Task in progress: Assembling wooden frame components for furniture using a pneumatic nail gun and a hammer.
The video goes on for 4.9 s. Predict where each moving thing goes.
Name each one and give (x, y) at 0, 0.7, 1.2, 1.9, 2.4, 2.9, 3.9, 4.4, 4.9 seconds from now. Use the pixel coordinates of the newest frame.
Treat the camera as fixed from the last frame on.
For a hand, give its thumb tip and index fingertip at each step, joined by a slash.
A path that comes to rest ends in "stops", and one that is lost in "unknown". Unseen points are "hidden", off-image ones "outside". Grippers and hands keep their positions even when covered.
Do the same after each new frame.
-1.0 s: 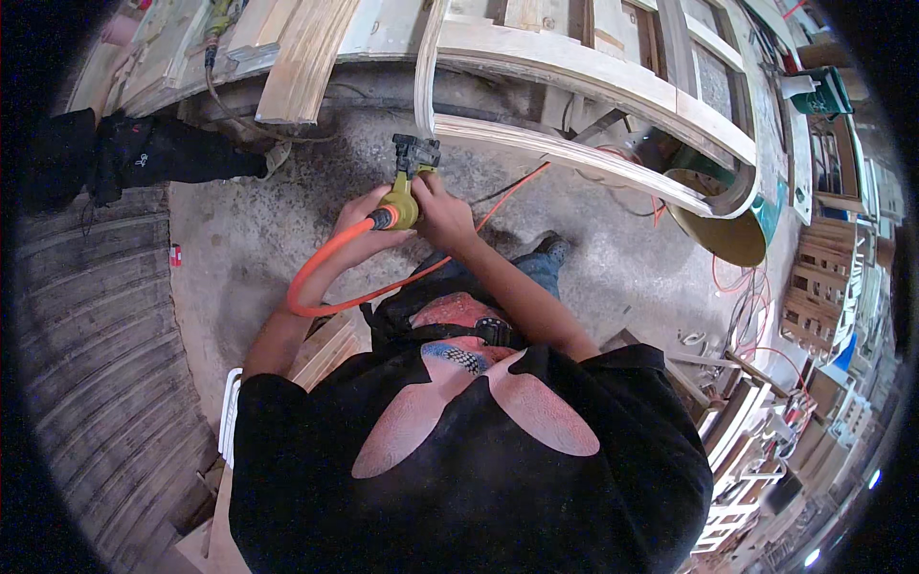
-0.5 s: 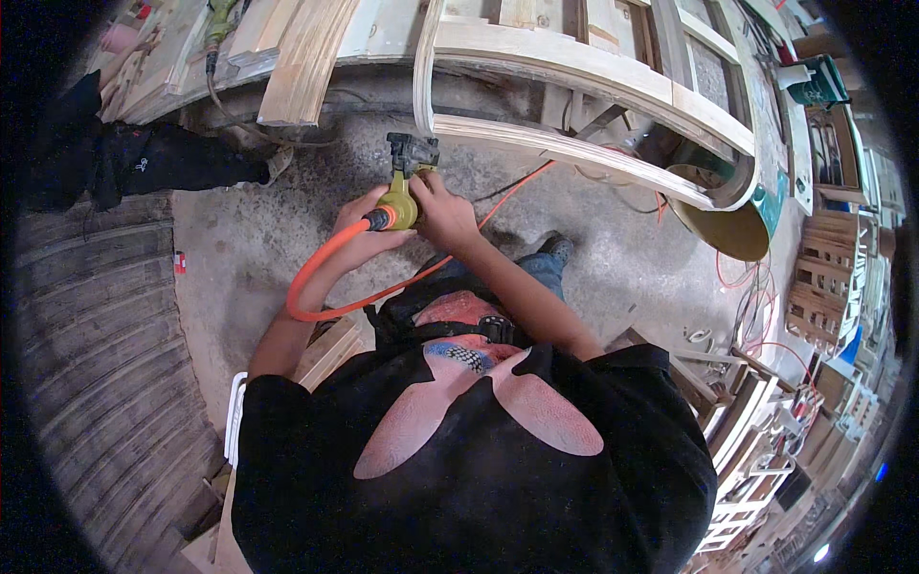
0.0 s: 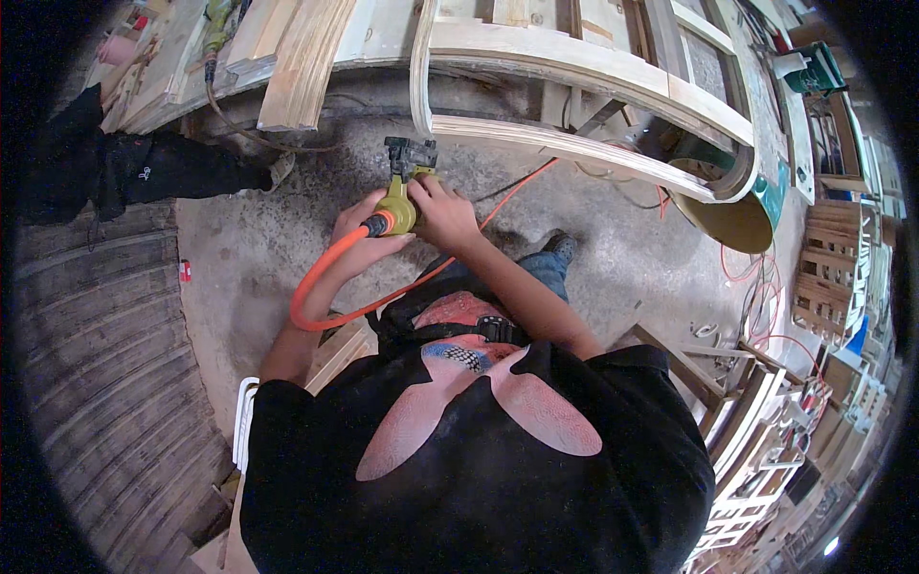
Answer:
green and black pneumatic nail gun with orange hose: (401, 191) (489, 230) hidden hidden (357, 294) (358, 297) (383, 44) (392, 45) (398, 36)
left hand: (406, 240)/(391, 192) (327, 240)/(329, 253) (476, 269)/(498, 249) (467, 268)/(466, 253) (352, 313)/(338, 304) (358, 303)/(358, 309) (394, 67)/(382, 60) (412, 41)/(405, 53) (411, 38)/(401, 55)
right hand: (418, 223)/(414, 188) (493, 245)/(491, 228) (500, 274)/(505, 265) (477, 266)/(475, 257) (574, 296)/(580, 296) (571, 289)/(576, 290) (595, 275)/(596, 277) (589, 275)/(590, 275) (599, 250)/(598, 251)

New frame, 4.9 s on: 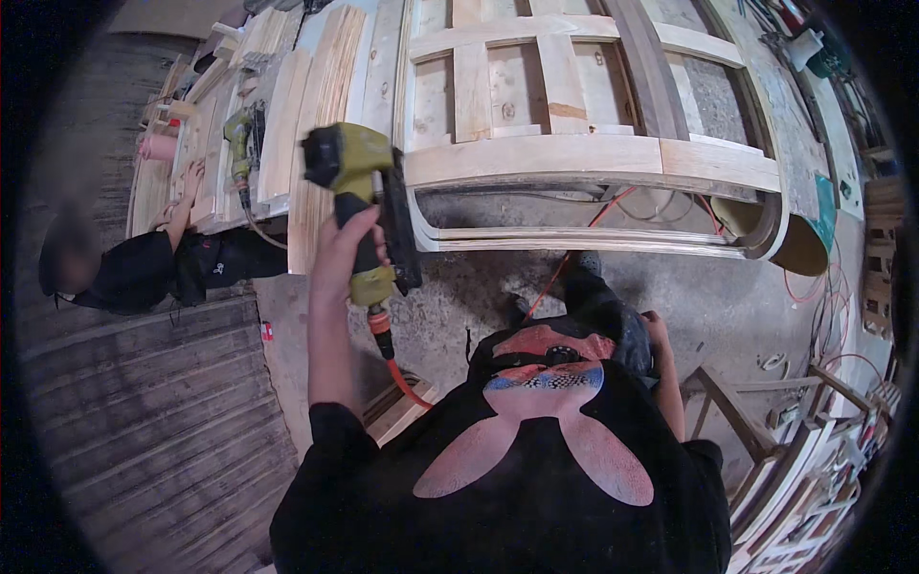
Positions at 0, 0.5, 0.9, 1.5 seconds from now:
left hand: (371, 209)/(371, 222) (381, 206)/(379, 216) (388, 201)/(383, 210) (382, 197)/(383, 211)

